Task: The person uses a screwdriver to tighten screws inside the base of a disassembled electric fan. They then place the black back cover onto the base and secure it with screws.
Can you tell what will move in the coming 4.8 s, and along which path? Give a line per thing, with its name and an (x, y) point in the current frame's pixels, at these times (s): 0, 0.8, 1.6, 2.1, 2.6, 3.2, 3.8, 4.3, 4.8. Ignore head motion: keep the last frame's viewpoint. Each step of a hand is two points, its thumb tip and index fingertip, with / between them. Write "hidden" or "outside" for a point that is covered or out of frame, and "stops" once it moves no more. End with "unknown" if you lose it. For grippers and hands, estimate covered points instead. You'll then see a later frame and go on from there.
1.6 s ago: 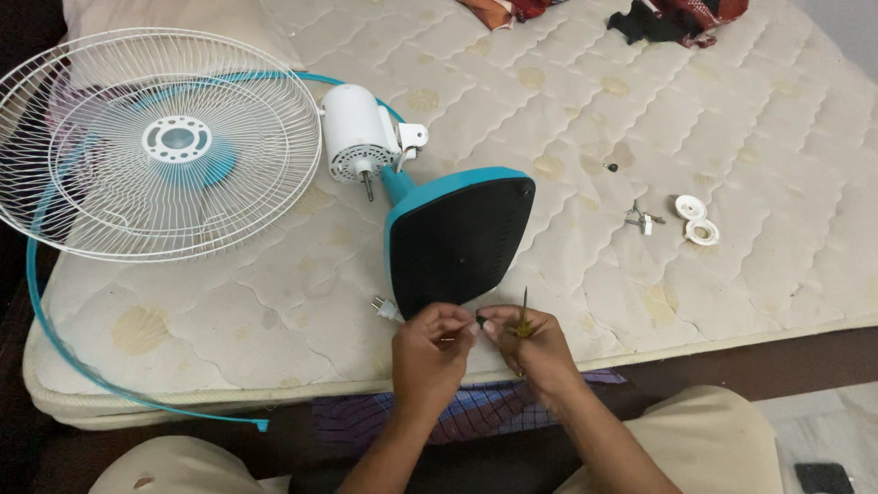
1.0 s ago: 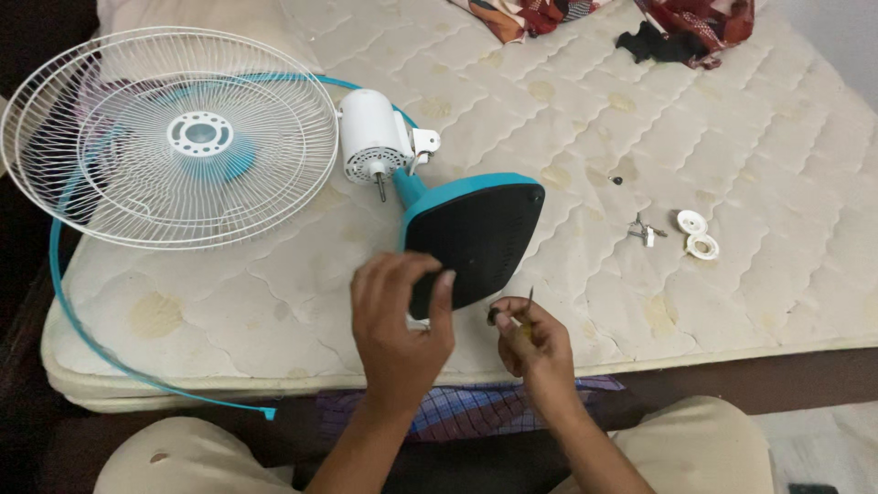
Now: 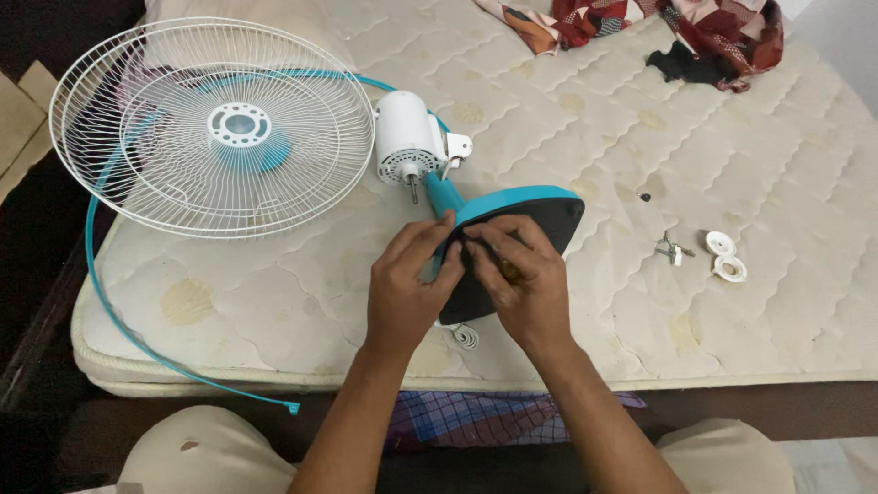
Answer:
yellow-handled screwdriver: (513, 269) (526, 247) (513, 277) (500, 275) (506, 281) (512, 281) (506, 269) stops
left hand: (457, 248)/(451, 216) (467, 248)/(475, 226) stops
right hand: (473, 248)/(471, 228) (478, 241)/(496, 232) (514, 289)/(513, 265) (515, 276)/(500, 264) (493, 281)/(500, 264) (498, 263)/(508, 269) (498, 258)/(503, 270) (493, 257)/(483, 283) (494, 250)/(496, 266)

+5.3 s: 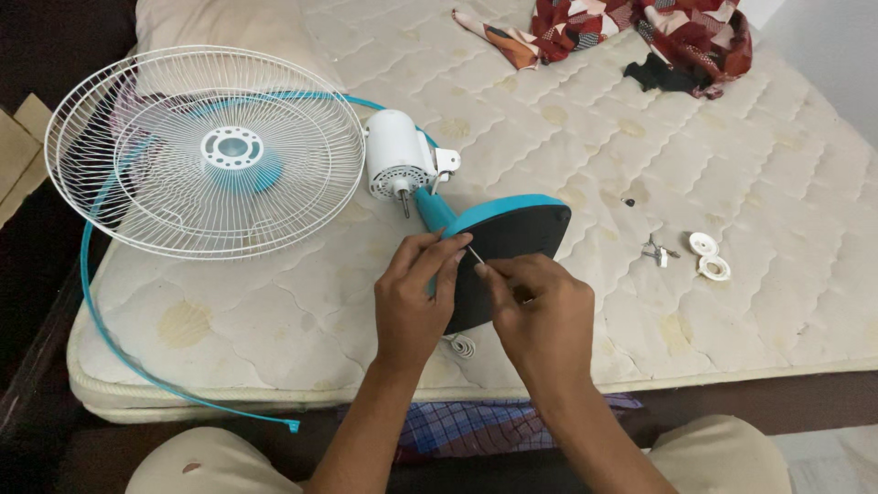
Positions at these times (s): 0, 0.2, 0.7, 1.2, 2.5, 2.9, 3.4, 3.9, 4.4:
teal fan body with black-bottomed base and white motor: (488, 236) (487, 237) (488, 236) (488, 237) (485, 239) (490, 241) (489, 242) (471, 251) (462, 258)
yellow-handled screwdriver: (497, 276) (495, 275) (492, 274) (488, 274) (491, 277) (492, 290) (619, 326) (650, 261) (620, 207)
left hand: (455, 254)/(464, 233) (454, 255)/(463, 234) (454, 254)/(462, 234) (455, 253)/(458, 235) (451, 254)/(442, 228) (460, 263)/(441, 236) (468, 323)/(449, 299) (458, 325)/(434, 290) (450, 328)/(431, 307)
right hand: (484, 270)/(490, 262) (486, 266)/(493, 264) (486, 268)/(488, 272) (486, 259)/(479, 283) (480, 267)/(477, 269) (493, 279)/(478, 285) (600, 319)/(599, 327) (635, 265)/(639, 266) (613, 211)/(621, 206)

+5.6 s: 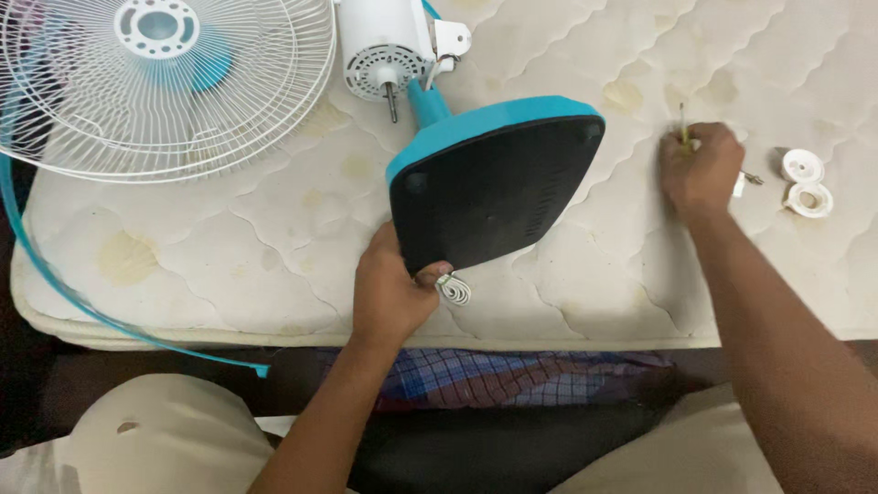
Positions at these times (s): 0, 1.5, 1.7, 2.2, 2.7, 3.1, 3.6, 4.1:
yellow-handled screwdriver: (685, 136) (531, 289) (534, 285) (539, 285) (527, 289) (521, 291) stops
small black rubber foot: hidden (482, 310) (475, 296) (479, 290) (484, 292) (484, 294) (486, 299) (483, 305)
left hand: (446, 262)/(421, 218) (490, 306)/(484, 291) (480, 294)/(480, 277) (479, 287)/(482, 276) (480, 288)/(482, 277) (483, 288)/(484, 277) (484, 292)/(488, 278) (480, 290)/(491, 286)
right hand: (671, 143)/(677, 147) (509, 292)/(502, 297) (512, 292)/(505, 295) (510, 292)/(503, 291) (496, 294)/(490, 281) (493, 299)/(490, 292) (491, 299)/(495, 291) (487, 308)/(492, 305)

